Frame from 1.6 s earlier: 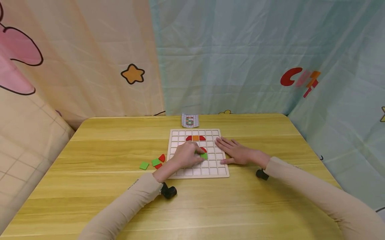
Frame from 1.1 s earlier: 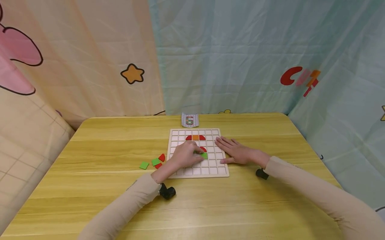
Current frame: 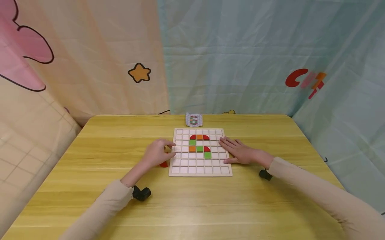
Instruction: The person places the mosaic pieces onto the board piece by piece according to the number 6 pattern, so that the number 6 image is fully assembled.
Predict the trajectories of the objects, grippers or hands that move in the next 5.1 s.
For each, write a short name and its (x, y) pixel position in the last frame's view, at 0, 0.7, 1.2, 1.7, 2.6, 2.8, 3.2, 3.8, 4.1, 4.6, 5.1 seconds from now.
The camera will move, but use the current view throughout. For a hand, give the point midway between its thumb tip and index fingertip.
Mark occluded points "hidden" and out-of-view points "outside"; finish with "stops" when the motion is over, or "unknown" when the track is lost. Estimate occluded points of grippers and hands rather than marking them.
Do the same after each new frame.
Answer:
red quarter-circle tile: (166, 155) (166, 155) (166, 155) (167, 155) (171, 150) (176, 150) (189, 149) (203, 154) (206, 156) (208, 161) (209, 161)
left hand: (174, 151) (167, 156) (166, 156) (166, 157) (170, 153) (175, 152) (188, 152) (202, 157) (205, 158) (208, 163) (207, 163)

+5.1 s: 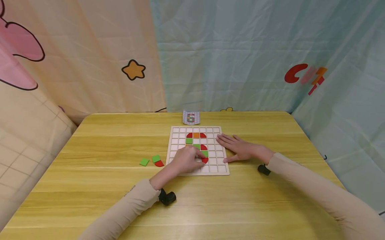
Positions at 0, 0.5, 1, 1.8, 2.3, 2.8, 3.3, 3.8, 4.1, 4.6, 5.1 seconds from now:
left hand: (204, 162) (204, 162) (203, 161) (181, 151) (163, 150) (153, 157) (153, 160) (153, 161) (153, 161) (153, 160) (160, 155)

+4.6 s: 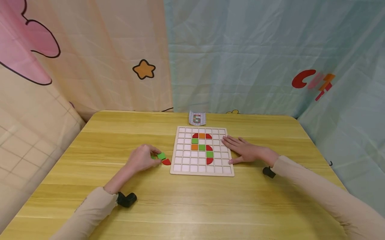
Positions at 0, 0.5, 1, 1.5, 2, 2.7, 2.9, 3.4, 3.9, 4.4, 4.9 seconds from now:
green square tile: (161, 156) (167, 151) (183, 150) (195, 153) (201, 159) stops
left hand: (159, 158) (166, 154) (182, 153) (194, 155) (199, 160) (200, 162) (200, 162) (201, 162) (198, 159) (185, 156) (173, 159)

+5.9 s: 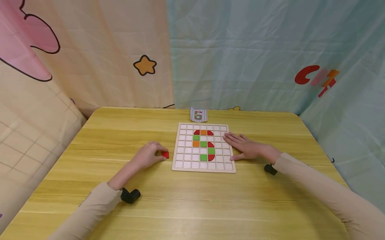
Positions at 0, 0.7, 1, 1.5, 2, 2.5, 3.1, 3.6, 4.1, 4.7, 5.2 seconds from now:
red quarter-circle tile: (165, 155) (167, 153) (169, 153) (179, 155) (188, 153) (194, 156) stops
left hand: (165, 156) (167, 155) (169, 154) (179, 157) (189, 156) (194, 158) stops

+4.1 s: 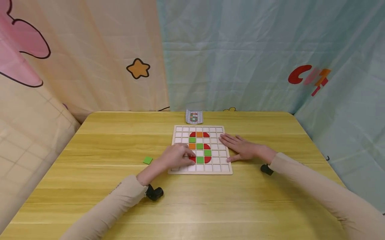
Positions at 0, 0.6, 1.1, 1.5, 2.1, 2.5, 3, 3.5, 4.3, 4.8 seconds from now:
green square tile: (147, 160) (147, 160) (147, 160) (147, 160) (147, 160) (147, 160) (147, 160) (149, 161) (153, 160) (165, 154)
left hand: (194, 161) (193, 161) (193, 161) (188, 159) (170, 158) (155, 160) (147, 161) (148, 163) (152, 161) (164, 156)

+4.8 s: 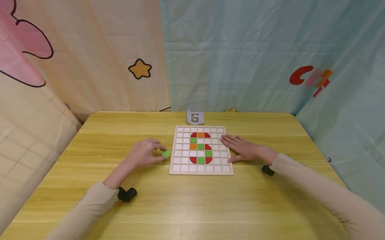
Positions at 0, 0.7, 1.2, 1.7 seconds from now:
green square tile: (166, 154) (184, 151) (191, 152) hidden
left hand: (165, 156) (183, 153) (190, 153) unknown

